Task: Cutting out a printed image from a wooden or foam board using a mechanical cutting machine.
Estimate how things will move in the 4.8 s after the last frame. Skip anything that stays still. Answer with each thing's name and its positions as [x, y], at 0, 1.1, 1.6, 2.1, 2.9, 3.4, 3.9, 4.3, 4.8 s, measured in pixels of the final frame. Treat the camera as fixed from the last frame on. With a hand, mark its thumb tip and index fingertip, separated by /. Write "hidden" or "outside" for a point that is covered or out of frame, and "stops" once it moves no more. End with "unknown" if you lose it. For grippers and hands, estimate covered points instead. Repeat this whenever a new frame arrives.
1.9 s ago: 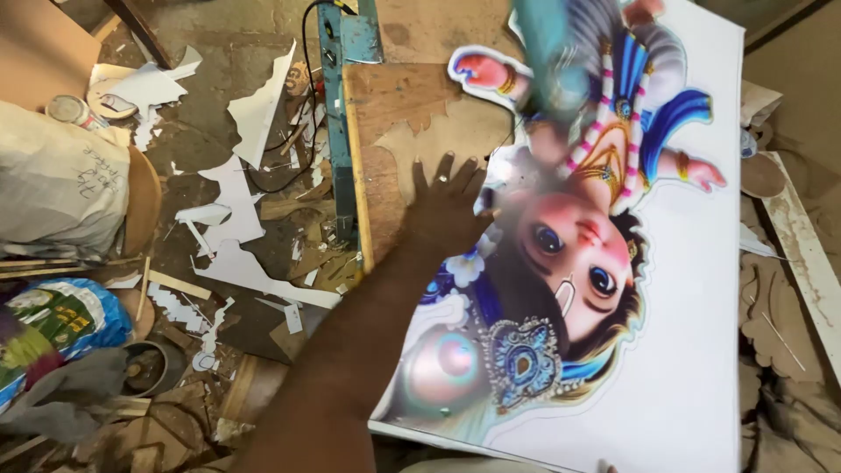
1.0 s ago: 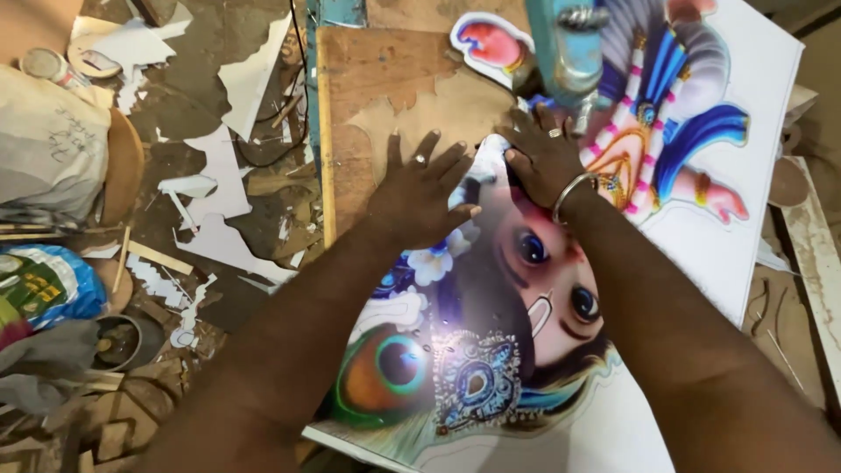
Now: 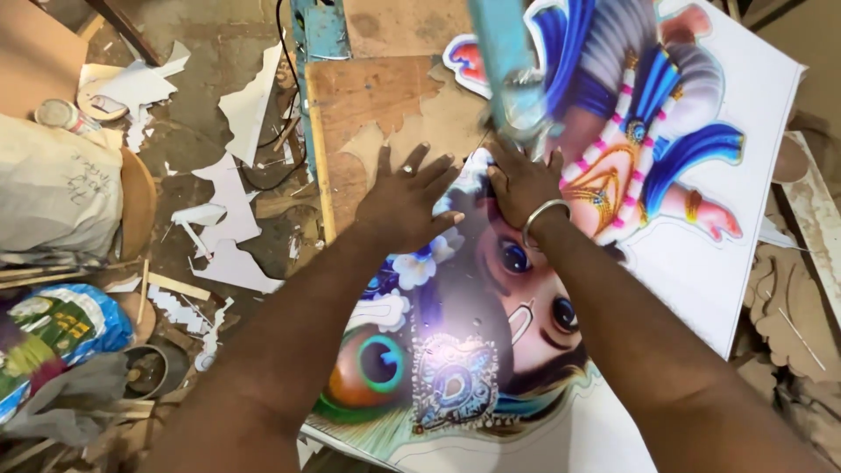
white board with printed Krishna figure: [568, 243] [525, 276] [515, 281] [510, 285] [556, 246] [603, 195] [601, 173] [601, 179] [610, 180]
left hand: [458, 220]/[453, 168] [428, 217]/[435, 168] [420, 213]/[436, 166] [403, 211]/[418, 163] [442, 261]/[422, 200] [548, 325]/[538, 250] [600, 350]/[610, 282] [602, 354]/[619, 290] [585, 357]/[609, 295]
right hand: [493, 174]/[491, 145] [473, 187]/[484, 159] [476, 190]/[487, 165] [475, 186]/[483, 159] [489, 181]/[485, 147] [550, 137]/[529, 112] [507, 164]/[491, 126] [508, 165]/[499, 119] [590, 124]/[535, 100]

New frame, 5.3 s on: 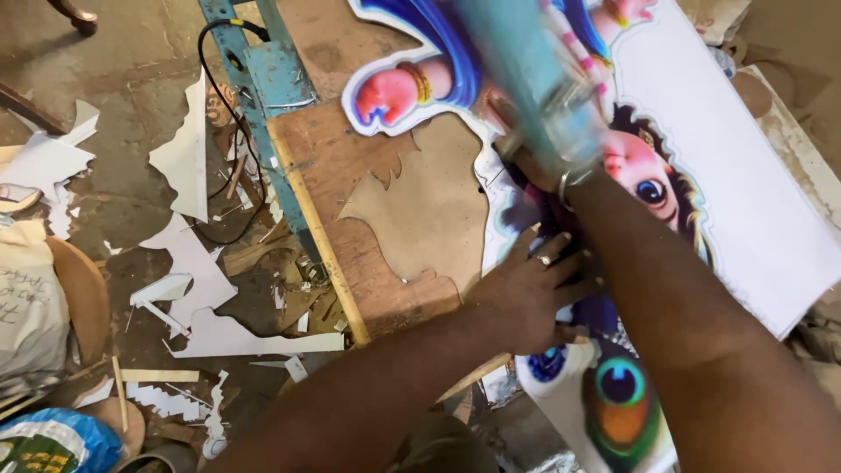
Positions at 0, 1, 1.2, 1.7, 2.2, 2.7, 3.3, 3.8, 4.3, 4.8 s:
white board with printed Krishna figure: [607, 171] [572, 258] [565, 269] [564, 272] [571, 258] [601, 212] [596, 118] [573, 105] [567, 100] [565, 103]
left hand: [583, 340]/[595, 279] [442, 241]/[448, 180] [431, 222]/[436, 168] [427, 216]/[432, 166] [439, 237]/[430, 179] [550, 358]/[560, 298] [682, 330]/[680, 279] [681, 298]/[676, 263] [681, 285]/[672, 246] [672, 281]/[666, 245]
right hand: [554, 99]/[508, 108] [506, 153]/[530, 121] [505, 159]/[531, 128] [508, 155]/[526, 139] [505, 151]/[526, 134] [504, 154]/[507, 113] [472, 144]/[457, 103] [467, 140]/[449, 94] [475, 137]/[451, 90] [475, 135]/[452, 89]

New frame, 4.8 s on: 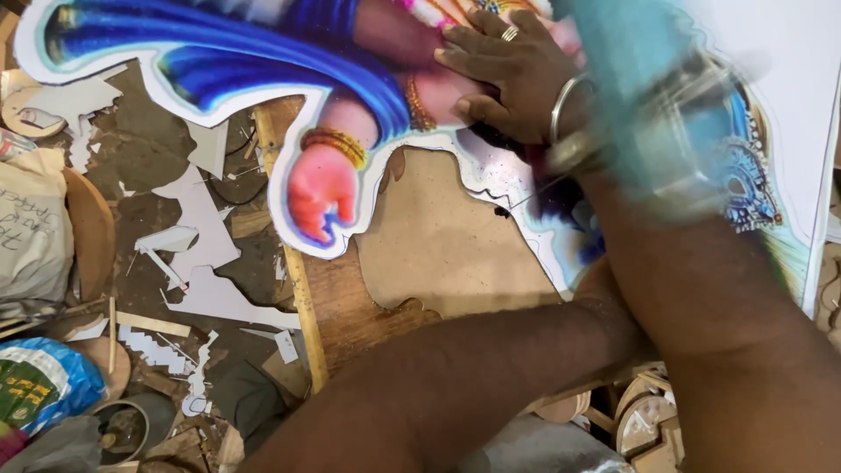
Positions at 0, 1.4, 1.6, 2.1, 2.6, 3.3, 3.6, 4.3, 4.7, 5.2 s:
white board with printed Krishna figure: [578, 85] [582, 82] [587, 79] [591, 75] [607, 81] [627, 94] [631, 99] [632, 83] [636, 80] [645, 90]
left hand: [662, 309]/[668, 267] [679, 342]/[690, 275] [679, 342]/[694, 274] [684, 344]/[695, 276] [682, 324]/[694, 251] [652, 343]/[669, 281] [643, 363]/[658, 306] [647, 374]/[671, 339] [674, 383]/[693, 367] [638, 380]/[657, 342]
right hand: [460, 110]/[442, 50] [463, 100]/[444, 43] [473, 94]/[455, 38] [478, 94]/[465, 31] [498, 67]/[492, 7] [524, 59]/outside [521, 64]/outside [520, 71]/[534, 6] [516, 63]/[529, 3] [510, 109]/[517, 40]

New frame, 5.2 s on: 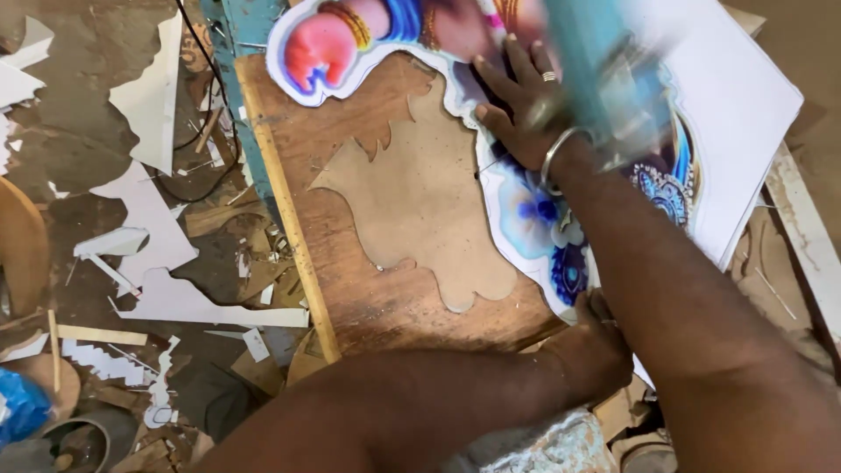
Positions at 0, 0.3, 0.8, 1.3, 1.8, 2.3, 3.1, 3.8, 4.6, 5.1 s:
white board with printed Krishna figure: [585, 99] [576, 98] [572, 108] [575, 122] [584, 137] [587, 138] [583, 142] [587, 147] [597, 165] [599, 154]
left hand: [603, 347]/[614, 311] [604, 354]/[608, 320] [587, 358]/[595, 318] [559, 362]/[572, 328] [531, 368]/[550, 332] [533, 370]/[545, 337] [528, 388]/[538, 333] [541, 423]/[577, 359] [511, 400]/[535, 364] [522, 400]/[586, 385]
right hand: [477, 117]/[479, 61] [477, 121]/[481, 70] [469, 116]/[482, 71] [477, 114]/[495, 65] [492, 114]/[511, 71] [497, 123]/[521, 81] [497, 107]/[521, 76] [501, 122]/[520, 86] [511, 128]/[535, 117] [504, 115]/[534, 77]

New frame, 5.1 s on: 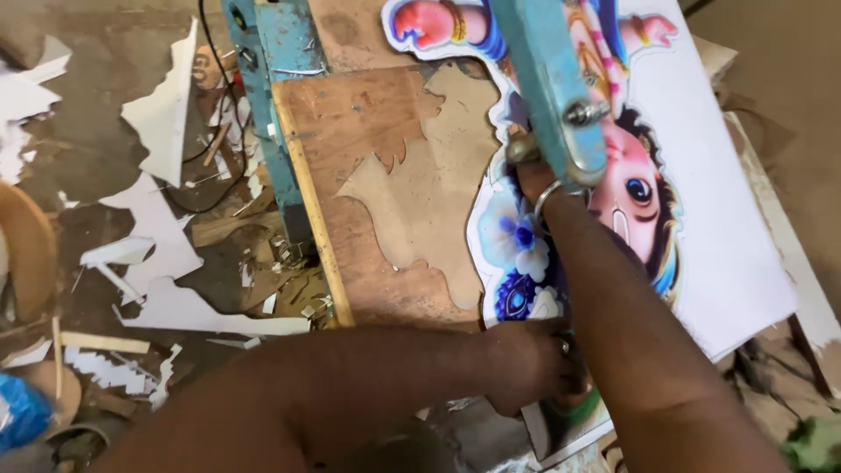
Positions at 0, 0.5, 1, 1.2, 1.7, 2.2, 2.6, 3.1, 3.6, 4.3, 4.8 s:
white board with printed Krishna figure: [598, 171] [588, 107] [568, 100] [568, 96] [564, 93] [558, 89] [553, 85] [546, 83] [545, 83] [541, 80] [541, 76]
left hand: [517, 403]/[578, 389] [566, 368]/[609, 315] [580, 325]/[624, 273] [597, 319]/[638, 261] [608, 307]/[631, 250] [606, 299]/[625, 245] unknown
right hand: [509, 129]/[538, 95] [481, 76]/[531, 29] [483, 118]/[519, 67] [483, 123]/[506, 72] [479, 126]/[476, 82] [471, 123]/[469, 79] [467, 119]/[462, 81] [466, 115]/[461, 77] [464, 110]/[458, 71] [461, 107]/[454, 68] [459, 101]/[454, 63]

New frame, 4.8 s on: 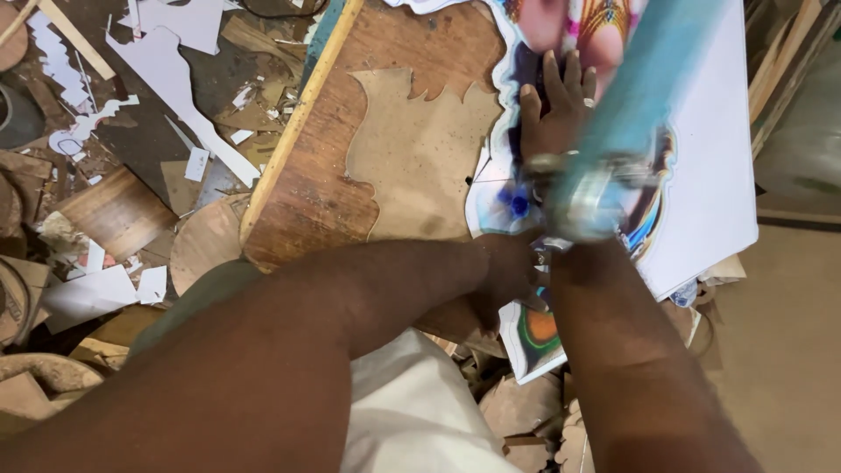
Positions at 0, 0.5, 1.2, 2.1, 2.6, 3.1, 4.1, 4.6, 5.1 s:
white board with printed Krishna figure: [607, 125] [608, 124] [610, 123] [620, 104] [625, 121] [632, 126] [621, 154] [620, 172] [614, 192]
left hand: [484, 337]/[543, 314] [487, 333]/[544, 310] [493, 332]/[553, 310] [472, 252]/[475, 255] [471, 122]/[471, 121] [375, 59]/[361, 29] [532, 158]/[539, 79] [548, 160]/[563, 88] [546, 171]/[570, 113]
right hand: [526, 92]/[550, 56] [528, 87]/[553, 54] [538, 87]/[561, 50] [554, 157]/[558, 134] [537, 167]/[546, 139] [539, 180]/[551, 152] [506, 313]/[527, 281] [496, 307]/[523, 279] [481, 308]/[509, 284]

